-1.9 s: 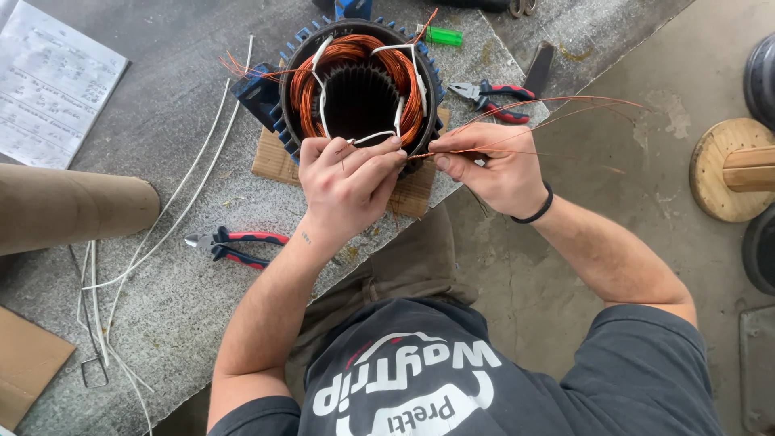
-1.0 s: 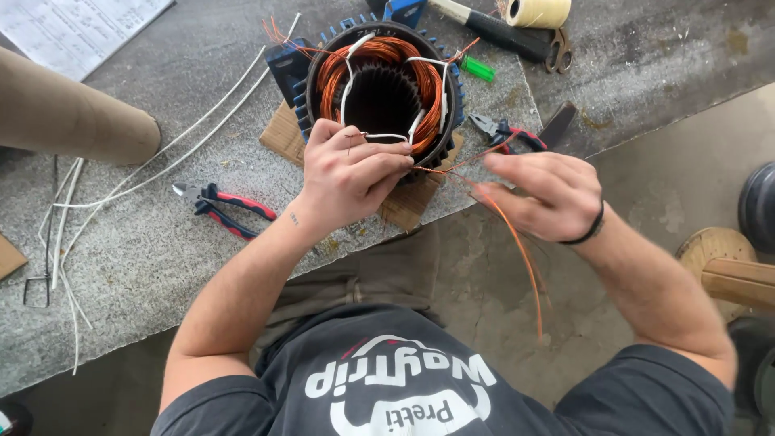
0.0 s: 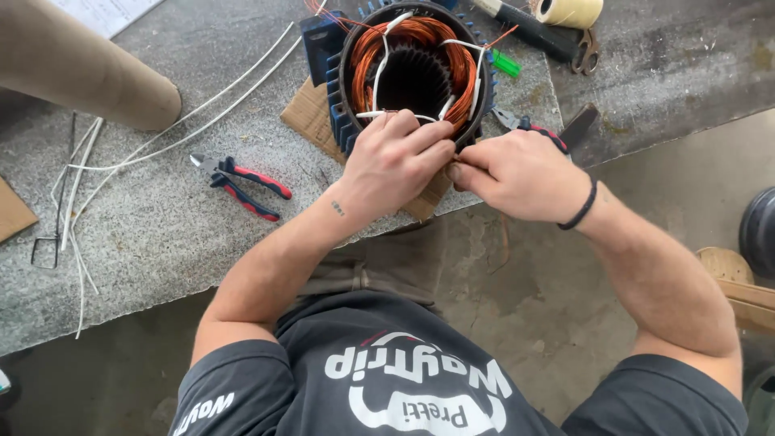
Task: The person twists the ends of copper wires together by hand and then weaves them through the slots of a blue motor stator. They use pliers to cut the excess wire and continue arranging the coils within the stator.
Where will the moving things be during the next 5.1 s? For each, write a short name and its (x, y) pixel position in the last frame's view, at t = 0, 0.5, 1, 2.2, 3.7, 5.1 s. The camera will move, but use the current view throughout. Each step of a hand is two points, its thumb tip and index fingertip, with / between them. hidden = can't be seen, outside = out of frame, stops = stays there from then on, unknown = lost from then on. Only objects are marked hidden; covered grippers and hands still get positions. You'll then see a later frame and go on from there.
bundle of copper wire ends: (490, 194) (477, 218) (497, 260) (491, 251) (503, 235) (487, 231)
left hand: (438, 164)/(446, 148) (444, 163)/(429, 156) (447, 223)/(464, 206) (501, 411)/(510, 405) (493, 281)/(490, 275) (511, 252)/(540, 271)
right hand: (453, 176)/(470, 178) (460, 223)/(470, 247) (480, 280)/(485, 292) (551, 244)/(541, 260) (460, 184)/(458, 168) (536, 392)/(540, 364)

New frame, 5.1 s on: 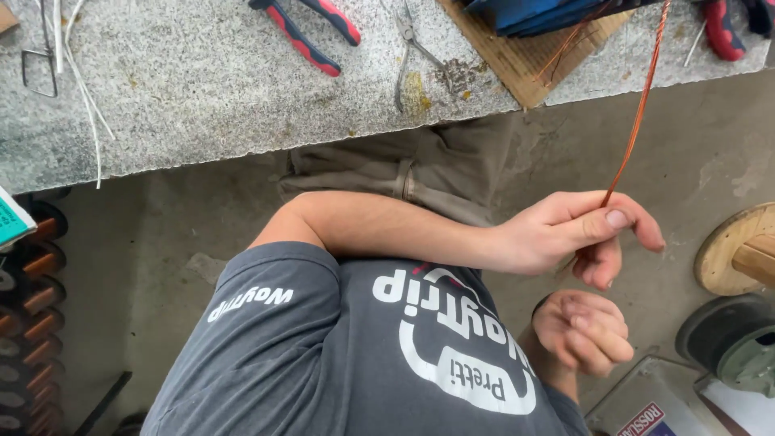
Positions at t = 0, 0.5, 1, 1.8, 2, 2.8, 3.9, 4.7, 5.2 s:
bundle of copper wire ends: (612, 188) (633, 178) (696, 182) (696, 182) (635, 239) (604, 265) (596, 261) (78, 136) hidden
red and blue diagonal cutters: (297, 18) (297, 18) (346, 25) (550, 219) (600, 148) (646, 160) (656, 154) (561, 145) (542, 138)
left hand: (616, 214)/(640, 246) (482, 228)/(504, 213) (313, 142)/(314, 140) (664, 195)/outside (694, 194)/(745, 161) (708, 235)/(702, 200) (702, 241)/(671, 211) (106, 174)/(138, 160) unknown
right hand: (569, 362)/(581, 334) (606, 172)/(589, 170) (344, 109)/(357, 8) (511, 242)/(492, 225) (540, 210)/(531, 179) (591, 208)/(556, 170) (596, 193)/(576, 170) (555, 148)/(549, 114) (526, 137)/(539, 105)

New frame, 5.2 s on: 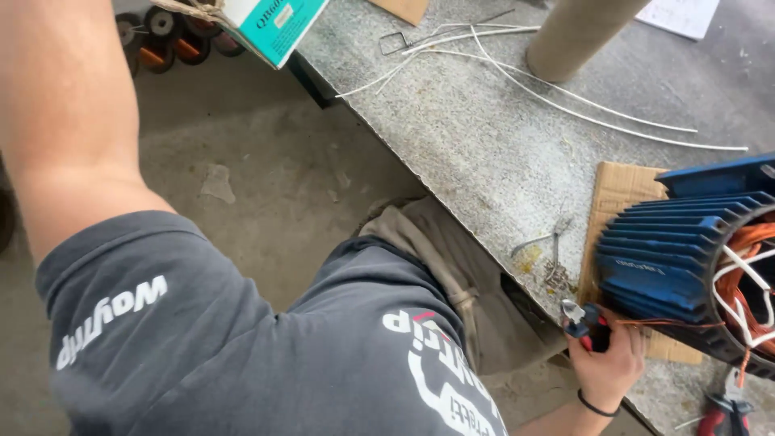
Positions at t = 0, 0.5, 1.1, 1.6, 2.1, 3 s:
red and blue diagonal cutters: (585, 325) (564, 300) (592, 298) (609, 386) (604, 378) outside
small thin metal nippers: (550, 242) (550, 242) (550, 242) (577, 303) (535, 204) (583, 180)
blue motor stator with copper coils: (696, 260) (696, 260) (696, 260) (696, 260) (696, 260) (759, 310)
small brown cardboard mat: (630, 254) (630, 254) (630, 254) (630, 254) (630, 254) (666, 322)
right hand: (568, 320)/(597, 311) (560, 299)/(578, 280) (596, 302)/(624, 285) (608, 397)/(639, 384) (608, 391)/(638, 381) outside

